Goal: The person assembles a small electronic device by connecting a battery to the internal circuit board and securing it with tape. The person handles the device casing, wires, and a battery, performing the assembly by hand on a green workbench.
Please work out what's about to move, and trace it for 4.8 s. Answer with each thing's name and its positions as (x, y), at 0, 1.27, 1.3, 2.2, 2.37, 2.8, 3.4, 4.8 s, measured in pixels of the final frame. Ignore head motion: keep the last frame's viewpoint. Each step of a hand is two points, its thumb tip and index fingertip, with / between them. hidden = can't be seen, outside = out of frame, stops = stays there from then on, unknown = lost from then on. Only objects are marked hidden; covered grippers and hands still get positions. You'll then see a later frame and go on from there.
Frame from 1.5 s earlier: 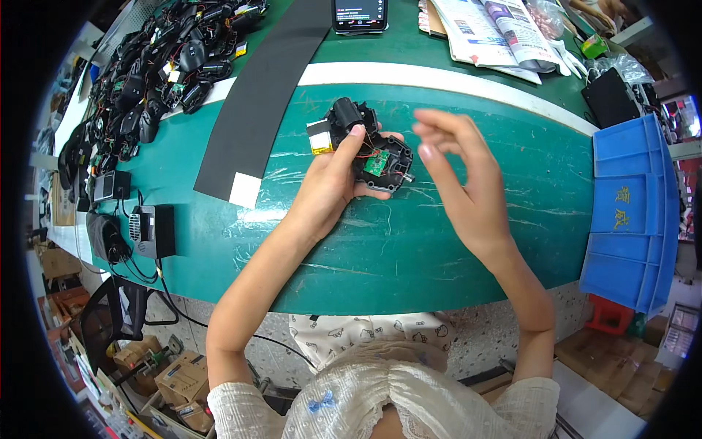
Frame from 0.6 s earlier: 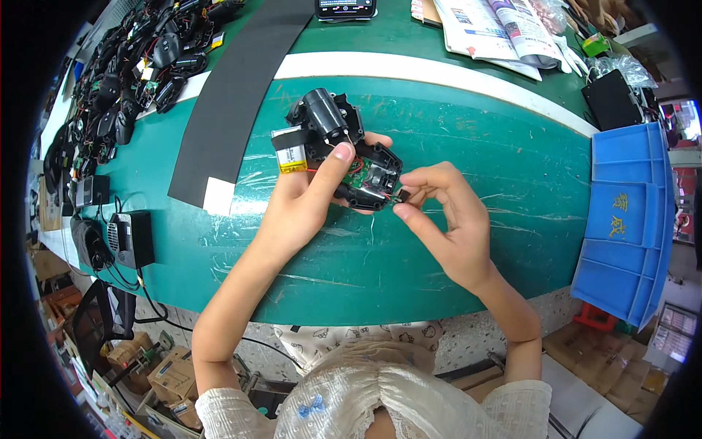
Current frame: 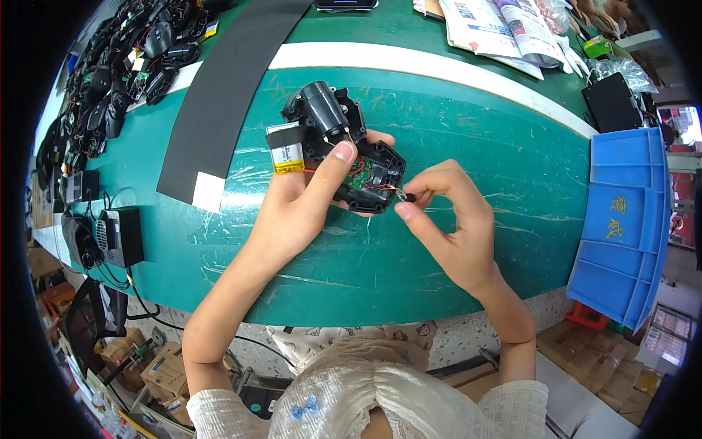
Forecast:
black plastic device casing with circuit board: (351, 159) (361, 170) (362, 170) (358, 168) (359, 168) (358, 169) (356, 172) (343, 174)
silver battery with yellow tape: (286, 149) (307, 174) (306, 174) (301, 174) (301, 176) (305, 180) (308, 187) (281, 186)
left hand: (347, 141)/(361, 122) (367, 166)/(377, 135) (368, 167)/(377, 136) (362, 163)/(371, 130) (363, 164)/(370, 133) (366, 168)/(372, 137) (366, 172)/(375, 145) (379, 203)/(363, 146)
right hand: (402, 206)/(410, 192) (414, 196)/(421, 177) (414, 195)/(420, 177) (413, 201)/(419, 188) (413, 201)/(422, 189) (412, 204)/(420, 191) (407, 205)/(416, 195) (394, 208)/(384, 184)

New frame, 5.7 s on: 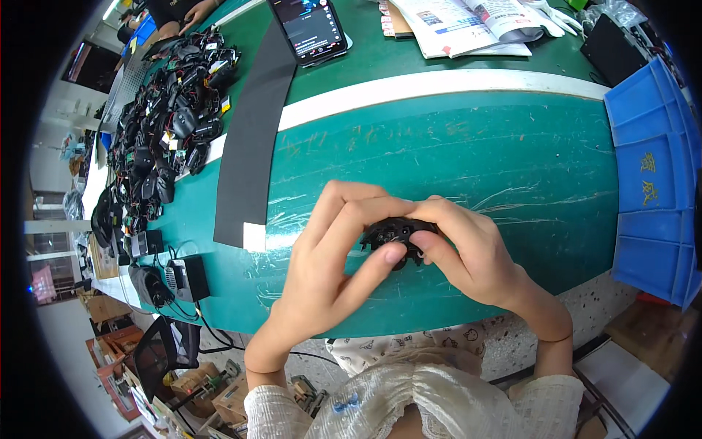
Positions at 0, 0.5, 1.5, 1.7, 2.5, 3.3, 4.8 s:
black plastic device casing with circuit board: (397, 236) (396, 245) (411, 242) stops
left hand: (395, 244)/(395, 206) (392, 227)/(386, 203) (394, 228)/(383, 211) (393, 229)/(382, 212) (390, 233)/(379, 221) (388, 228)/(381, 224) (387, 231)/(374, 233)
right hand: (410, 239)/(407, 218) (409, 227)/(398, 227) (435, 192)/(385, 225) (435, 192)/(384, 227) (429, 201)/(387, 222) (423, 202)/(390, 224) (415, 208)/(385, 224)

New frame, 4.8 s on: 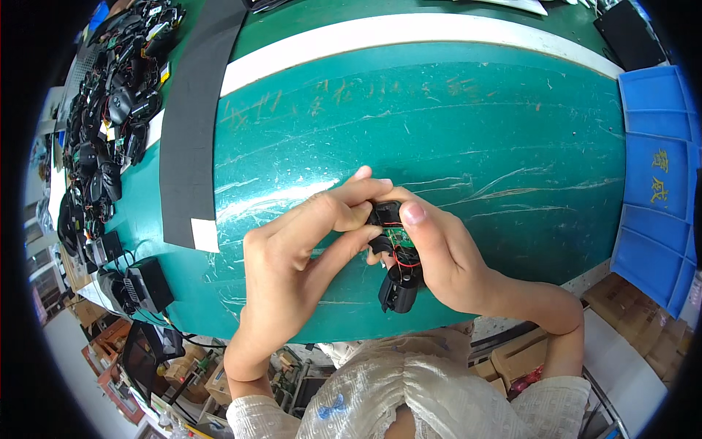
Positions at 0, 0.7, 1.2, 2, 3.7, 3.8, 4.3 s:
black plastic device casing with circuit board: (396, 248) (406, 246) (399, 245) (397, 244) (424, 249) (425, 244) (419, 251)
left hand: (368, 228)/(351, 234) (384, 248)/(357, 245) (367, 241)/(346, 244) (367, 235)/(347, 235) (390, 266)/(379, 221) (389, 264)/(376, 223) (384, 257)/(374, 234)
right hand: (409, 202)/(365, 218) (383, 261)/(364, 218) (369, 270)/(358, 215) (370, 257)/(363, 212) (390, 269)/(375, 224) (393, 261)/(377, 216) (408, 254)/(371, 212)

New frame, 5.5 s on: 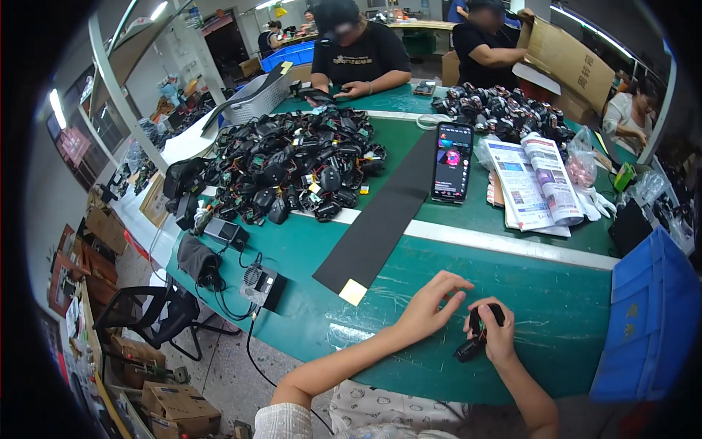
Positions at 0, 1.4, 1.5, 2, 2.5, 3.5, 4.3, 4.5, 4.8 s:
black plastic device casing with circuit board: (480, 327) (470, 331) (467, 320) (452, 285) stops
left hand: (464, 294)/(472, 284) (470, 318)/(462, 316) (466, 306)/(459, 308) (445, 271)/(449, 270) (439, 271)/(444, 263) (442, 281)/(444, 264) stops
right hand: (485, 304)/(474, 309) (483, 305)/(480, 300) (483, 309)/(479, 296) (475, 312)/(476, 291) (478, 309)/(482, 291) (485, 317)/(498, 304) stops

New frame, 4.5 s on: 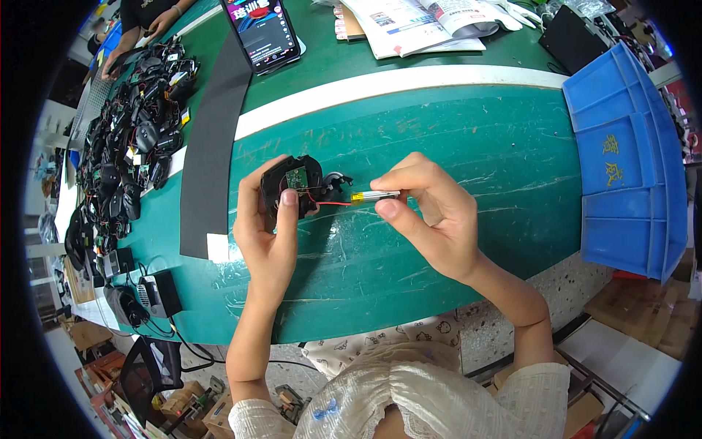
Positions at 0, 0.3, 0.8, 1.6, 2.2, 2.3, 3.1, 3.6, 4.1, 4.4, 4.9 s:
black plastic device casing with circuit board: (296, 184) (298, 184) (310, 178) (296, 185) (308, 193) (307, 180) (316, 180) (329, 182) (322, 175) (316, 181) (308, 197)
silver battery with yellow tape: (375, 196) (376, 195) (394, 174) (395, 172) (349, 192) (349, 185) (339, 189) (339, 201) (336, 197) (343, 204) (355, 217)
left hand: (289, 189)/(281, 162) (290, 189)/(282, 161) (310, 192)/(291, 146) (298, 210)/(262, 146) (329, 214)/(285, 167) (293, 187)/(286, 164) (314, 203)/(307, 154) (319, 212)/(323, 162) (320, 197)/(313, 160) (325, 198)/(307, 159) (324, 207)/(292, 168)
right hand: (379, 208)/(377, 189) (381, 208)/(377, 187) (395, 195)/(392, 169) (397, 189)/(392, 160) (347, 206)/(345, 199) (348, 199)/(346, 190) (341, 201)/(345, 186) (339, 211)/(345, 197) (341, 210)/(353, 200) (342, 205)/(354, 197) (353, 231)/(361, 213)

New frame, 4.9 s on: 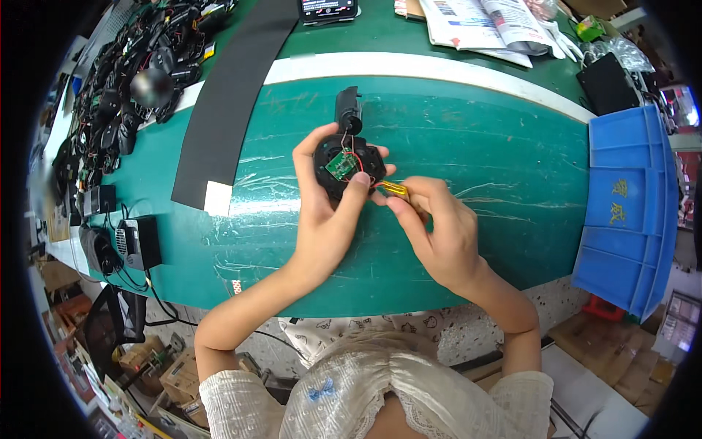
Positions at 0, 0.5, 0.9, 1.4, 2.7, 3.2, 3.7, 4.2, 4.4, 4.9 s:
black plastic device casing with circuit board: (348, 159) (376, 181) (370, 177) (374, 180) (395, 168) (341, 169) (334, 157) (342, 165) (351, 177) (362, 186)
silver battery with yellow tape: (395, 191) (422, 175) (410, 179) (403, 179) hidden (398, 193) (372, 199) (411, 152) (404, 150) (396, 157)
left hand: (363, 173)/(336, 124) (388, 207)/(361, 145) (383, 195)/(357, 136) (393, 198)/(367, 145) (419, 208)/(375, 132) (290, 126)/(363, 107) (273, 114)/(341, 94) (293, 133)/(343, 103) (315, 141)/(353, 112) (337, 149)/(381, 127)
right hand: (388, 205)/(402, 188) (412, 190)/(424, 172) (411, 194)/(414, 172) (407, 195)/(414, 177) (396, 169)/(421, 135) (376, 202)/(375, 130) (371, 213)/(385, 157) (414, 157)/(406, 142) (406, 164)/(414, 144) (397, 172)/(410, 161)

